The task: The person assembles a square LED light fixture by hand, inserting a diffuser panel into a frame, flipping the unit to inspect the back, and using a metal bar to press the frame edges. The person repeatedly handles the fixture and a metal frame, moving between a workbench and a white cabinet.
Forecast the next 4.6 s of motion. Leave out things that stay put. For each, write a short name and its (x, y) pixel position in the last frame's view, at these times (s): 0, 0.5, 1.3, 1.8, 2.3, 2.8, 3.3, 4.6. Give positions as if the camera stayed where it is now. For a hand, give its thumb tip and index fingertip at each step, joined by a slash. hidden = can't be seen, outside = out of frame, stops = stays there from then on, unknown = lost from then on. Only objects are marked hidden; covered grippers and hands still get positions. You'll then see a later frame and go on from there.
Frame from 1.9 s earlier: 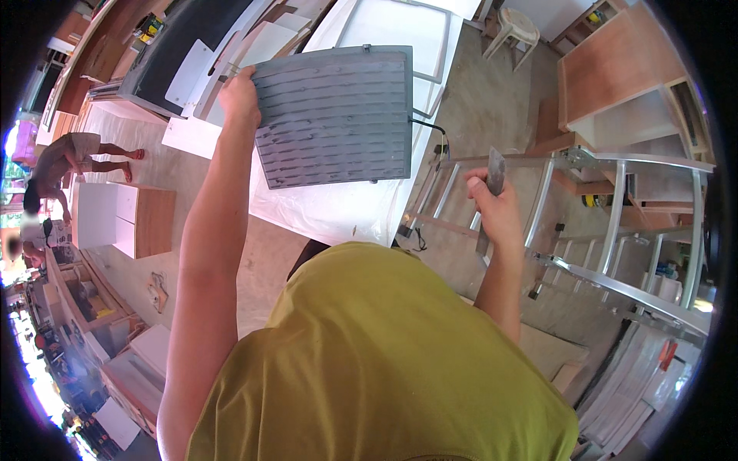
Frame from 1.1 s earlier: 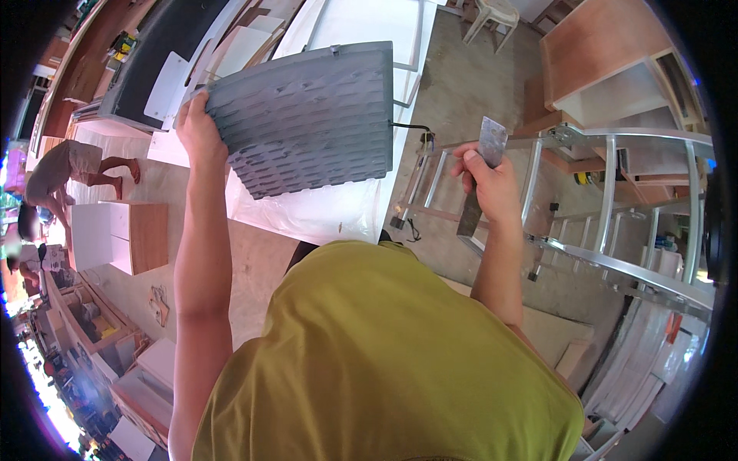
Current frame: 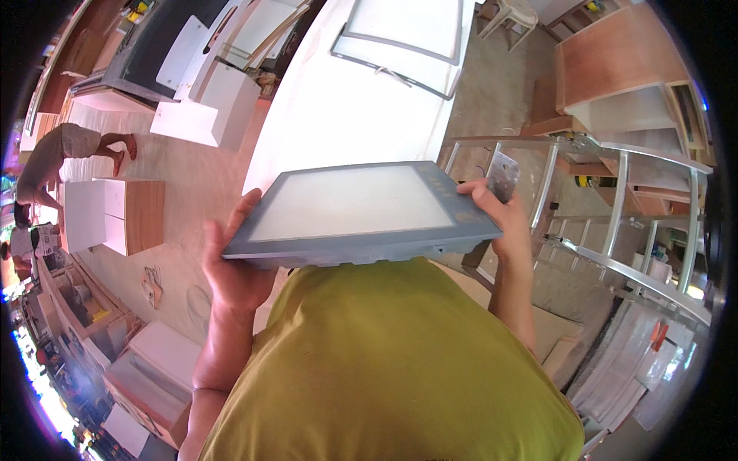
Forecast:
gray square LED floodlight: (360, 211) (342, 164) (347, 168) stops
L-shaped metal try square: (484, 230) (454, 235) (445, 243) (460, 236) (463, 238) (462, 247) (476, 268) (458, 260)
left hand: (203, 222)/(256, 192) (252, 205)/(259, 149) (262, 209)/(264, 160) (272, 211)/(278, 200) (275, 201)/(279, 186) (278, 205)/(284, 188) (265, 226)/(270, 217) (266, 192)/(265, 169)
right hand: (478, 184)/(463, 188) (437, 197)/(437, 175) (435, 202)/(437, 186) (444, 201)/(447, 186) (451, 198)/(449, 188) (450, 199)/(448, 189) (508, 208)/(493, 204) (446, 186)/(441, 174)

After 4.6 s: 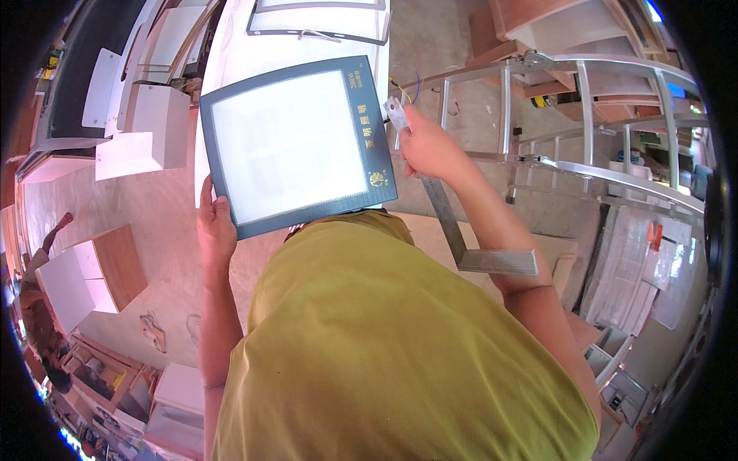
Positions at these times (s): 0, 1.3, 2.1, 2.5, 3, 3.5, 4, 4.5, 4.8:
L-shaped metal try square: (439, 205) (452, 191) (453, 189) (454, 190) (450, 187) (437, 172) (443, 153) stops
left hand: (220, 196)/(213, 173) (227, 196)/(218, 167) (225, 197)/(216, 169) (224, 196)/(216, 168) (228, 196)/(216, 169) (234, 197)/(219, 169) (252, 115)/(235, 91) (305, 87)/(288, 66) (304, 91)/(287, 67)
right hand: (405, 132)/(396, 121) (396, 120)/(380, 115) (402, 121)/(391, 117) (403, 122)/(390, 117) (400, 119)/(383, 102) (408, 99)/(406, 84) (395, 87)/(391, 78) (393, 87)/(388, 83) (393, 85)/(384, 82)

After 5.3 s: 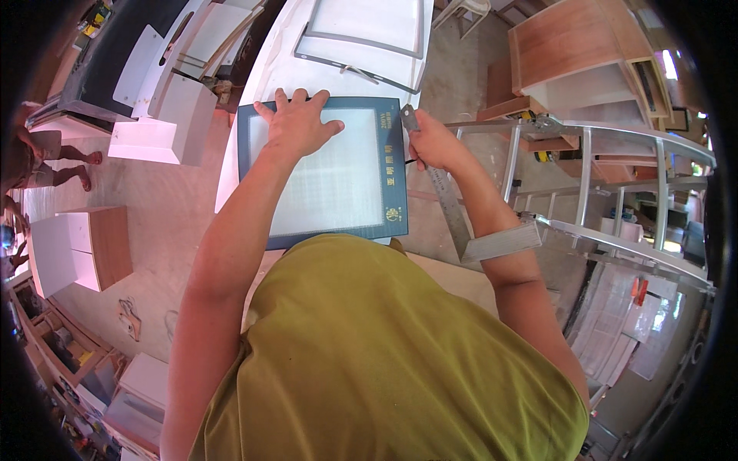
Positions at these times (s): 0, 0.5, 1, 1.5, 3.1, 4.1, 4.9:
L-shaped metal try square: (449, 199) (448, 199) (455, 202) (449, 184) (418, 233) (444, 290) (427, 227)
right hand: (415, 134)/(407, 130) (417, 134)/(408, 130) (417, 133)/(406, 110) (417, 124)/(406, 114) (424, 247)/(427, 234) (420, 239)/(425, 233) (428, 241)/(428, 224)

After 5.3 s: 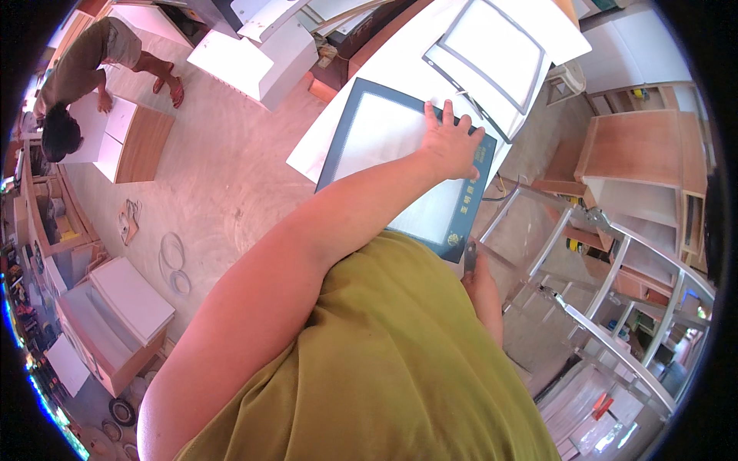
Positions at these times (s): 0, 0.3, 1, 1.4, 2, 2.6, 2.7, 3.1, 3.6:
L-shaped metal try square: (470, 258) (470, 262) (516, 300) (529, 222) (463, 111) (381, 103) (377, 99) (372, 96) (356, 88)
left hand: (475, 175)/(479, 128) (475, 177)/(478, 128) (430, 168)/(428, 129) (315, 190)/(316, 192) (318, 197)/(327, 201) (336, 213)/(342, 206) stops
right hand: (471, 277)/(473, 255) (469, 278)/(474, 257) (539, 234)/(541, 217) (519, 145)/(508, 118) (401, 138)/(385, 135) (356, 174)/(340, 178) (355, 172)/(341, 176) (351, 173)/(338, 175) (345, 176)/(342, 175)

